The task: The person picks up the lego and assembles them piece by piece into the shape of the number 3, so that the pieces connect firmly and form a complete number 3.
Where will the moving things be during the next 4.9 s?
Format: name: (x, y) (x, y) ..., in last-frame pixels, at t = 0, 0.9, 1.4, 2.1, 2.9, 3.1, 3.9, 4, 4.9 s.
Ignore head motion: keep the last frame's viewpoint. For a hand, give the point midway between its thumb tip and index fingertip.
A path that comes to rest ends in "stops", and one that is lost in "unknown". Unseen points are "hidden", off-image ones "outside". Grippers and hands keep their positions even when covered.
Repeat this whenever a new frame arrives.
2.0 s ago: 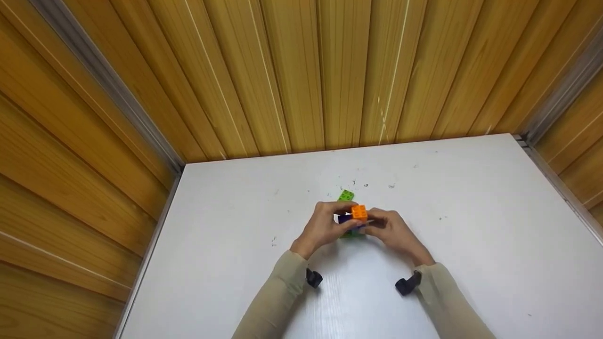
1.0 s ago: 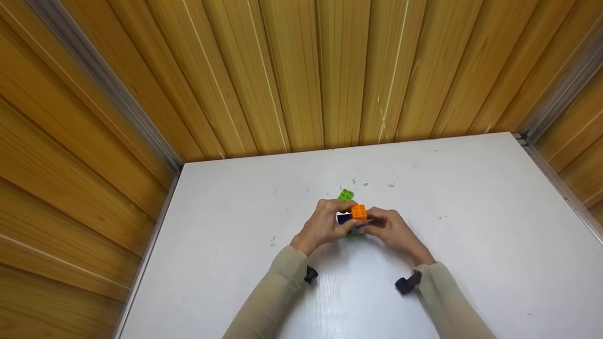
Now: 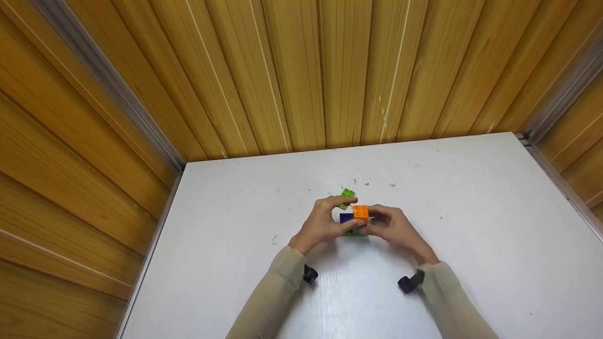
lime green flat lego plate: (347, 199) (347, 199) (345, 198) (345, 199) (340, 195) (337, 194) (337, 192) (338, 193) (350, 199)
left hand: (366, 213) (346, 198) (354, 201) (352, 201) (347, 198) (344, 197) (345, 197) (347, 198) (358, 205)

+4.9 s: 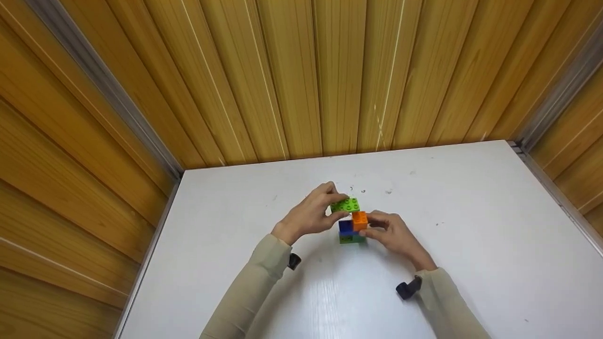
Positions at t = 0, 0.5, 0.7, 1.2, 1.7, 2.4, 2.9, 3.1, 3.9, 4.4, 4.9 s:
lime green flat lego plate: (346, 205) (350, 210) (351, 209) (352, 211) (354, 215) stops
left hand: (353, 211) (360, 216) (360, 216) (361, 216) (363, 219) stops

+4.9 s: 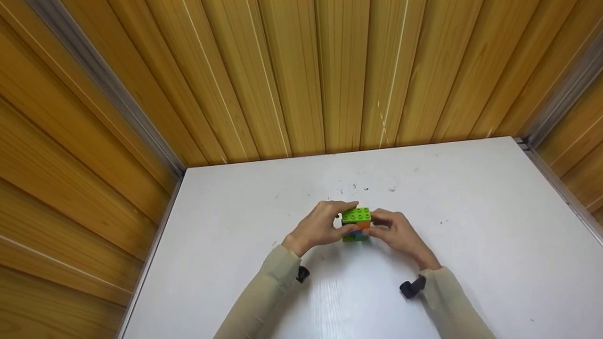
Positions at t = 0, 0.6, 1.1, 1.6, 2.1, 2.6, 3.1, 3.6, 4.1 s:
lime green flat lego plate: (356, 216) (355, 215) (356, 215) (354, 215) (355, 206) (355, 201) (352, 199) (349, 204) (348, 208)
left hand: (363, 220) (356, 225) (354, 229) (350, 230) (350, 227) (350, 226) (347, 224) (347, 228) (346, 231)

